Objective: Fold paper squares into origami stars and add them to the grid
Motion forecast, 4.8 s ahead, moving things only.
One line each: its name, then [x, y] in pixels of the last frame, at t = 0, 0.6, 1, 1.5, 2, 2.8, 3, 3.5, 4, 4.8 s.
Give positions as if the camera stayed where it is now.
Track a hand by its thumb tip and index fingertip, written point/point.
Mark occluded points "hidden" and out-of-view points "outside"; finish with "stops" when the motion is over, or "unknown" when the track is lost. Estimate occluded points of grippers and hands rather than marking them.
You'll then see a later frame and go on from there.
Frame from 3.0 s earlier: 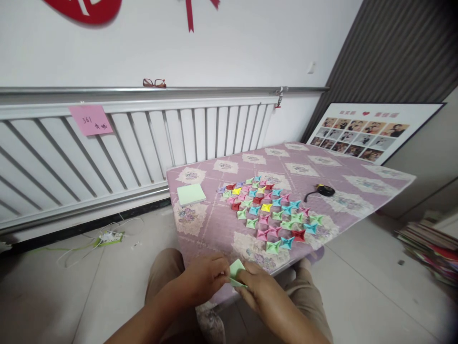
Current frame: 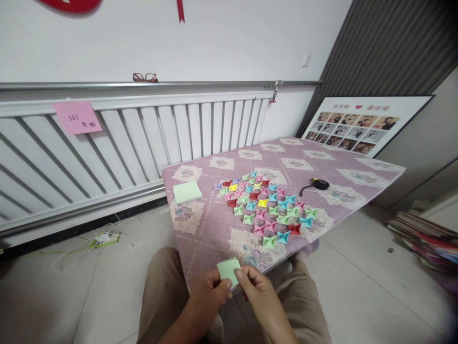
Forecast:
light green folded origami paper: [229, 271] [228, 269] [228, 269] [231, 280] [237, 297] [236, 306] [234, 302] [226, 273] [225, 258] [225, 260]
left hand: [232, 283]/[234, 287] [232, 278]/[232, 285] [233, 280]/[232, 288] [232, 294]/[233, 302] [228, 299]/[227, 312] [226, 303]/[223, 314] [228, 301]/[224, 313] [223, 278]/[220, 290] [218, 265]/[220, 261] [218, 256]/[220, 255]
right hand: [236, 268]/[237, 283] [235, 272]/[236, 289] [231, 274]/[235, 287] [229, 281]/[230, 280] [231, 277]/[233, 285] [230, 284]/[233, 290] [229, 292]/[228, 299] [233, 266]/[233, 268] [231, 257]/[235, 264] [233, 259]/[233, 259]

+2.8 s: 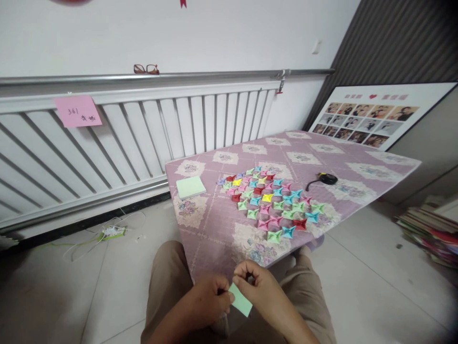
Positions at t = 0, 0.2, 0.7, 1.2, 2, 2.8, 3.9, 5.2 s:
light green folded origami paper: [240, 299] [239, 295] [231, 267] [229, 253] [229, 254] [229, 255] [229, 255] [229, 251]
left hand: [230, 296]/[227, 307] [233, 295]/[228, 305] [227, 272]/[224, 283] [222, 259]/[224, 255] [222, 250]/[224, 249] [222, 251]/[224, 251] [221, 254]/[221, 260] [224, 263]/[225, 259]
right hand: [235, 278]/[237, 283] [233, 285]/[232, 292] [237, 260]/[237, 263] [235, 251]/[239, 259] [237, 253]/[237, 254] [237, 253]/[237, 255] [238, 256]/[235, 262] [232, 270]/[224, 257]

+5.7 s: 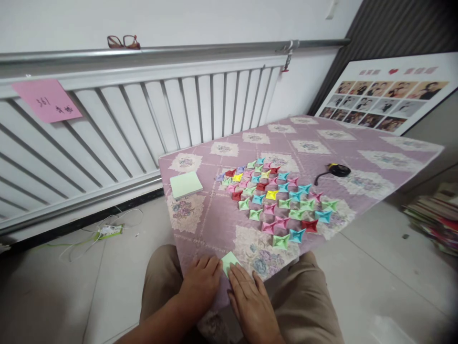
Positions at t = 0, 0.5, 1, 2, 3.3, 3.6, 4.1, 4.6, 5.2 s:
left hand: [219, 274]/[222, 262] [217, 275]/[222, 263] [226, 274]/[227, 269] [227, 271]/[225, 268] [226, 258]/[227, 264] [225, 259]/[227, 264] [224, 262]/[228, 263] [224, 262]/[227, 260] [228, 280]/[230, 272]
right hand: [232, 288]/[226, 271] [236, 288]/[229, 270] [240, 286]/[229, 267] [241, 276]/[229, 266] [244, 277]/[230, 255] [240, 266]/[230, 262] [239, 262]/[235, 265] [239, 263]/[236, 262] [242, 281]/[232, 267]

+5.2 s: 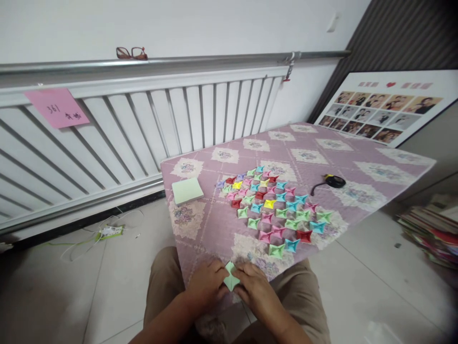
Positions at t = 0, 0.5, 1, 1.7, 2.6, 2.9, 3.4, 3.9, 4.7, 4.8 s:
left hand: [226, 287]/[228, 279] [225, 281]/[227, 280] [224, 279]/[227, 282] [223, 278]/[225, 282] [226, 280]/[229, 281] [227, 282]/[229, 282] [227, 277]/[232, 277] [225, 274]/[231, 267] [221, 274]/[227, 265] [221, 273]/[227, 265]
right hand: [239, 288]/[230, 275] [238, 286]/[231, 275] [237, 283]/[232, 281] [236, 284]/[230, 280] [239, 284]/[234, 275] [239, 281]/[234, 278] [237, 277]/[234, 278] [236, 271]/[237, 278] stops

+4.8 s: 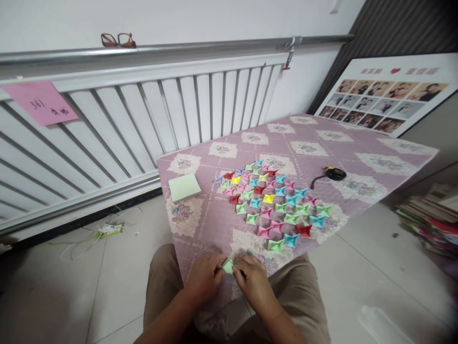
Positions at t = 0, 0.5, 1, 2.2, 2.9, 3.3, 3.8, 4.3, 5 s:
left hand: [219, 270]/[226, 262] [220, 267]/[225, 262] [221, 267]/[224, 264] [226, 273]/[228, 270] [226, 272]/[231, 269] [225, 272]/[228, 270] [224, 273]/[228, 270] [225, 279]/[231, 272] [220, 280]/[225, 273]
right hand: [236, 266]/[236, 274] [235, 266]/[237, 274] [236, 265]/[239, 274] [236, 266]/[236, 268] [235, 265]/[234, 270] [238, 264]/[233, 269] [239, 266]/[237, 270] [240, 278]/[232, 269] [230, 288]/[228, 271]

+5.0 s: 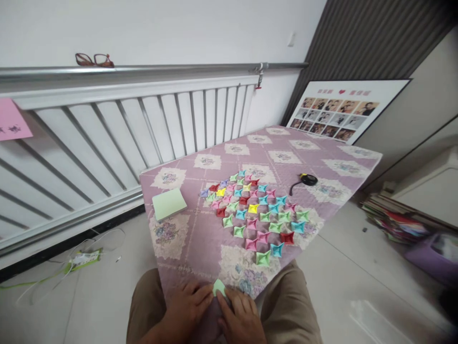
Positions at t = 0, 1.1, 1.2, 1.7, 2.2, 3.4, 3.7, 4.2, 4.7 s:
left hand: [209, 303]/[214, 295] [215, 303]/[220, 291] [220, 309]/[221, 293] [218, 311]/[222, 293] [215, 313]/[219, 293] [206, 296]/[210, 291] [207, 292]/[210, 291] [211, 292]/[214, 282] [214, 304]/[221, 305]
right hand: [220, 311]/[217, 293] [224, 307]/[221, 294] [228, 309]/[224, 294] [235, 308]/[228, 295] [237, 310]/[227, 294] [225, 292]/[217, 290] [223, 289]/[218, 291] [225, 281]/[221, 285] [224, 297]/[222, 303]

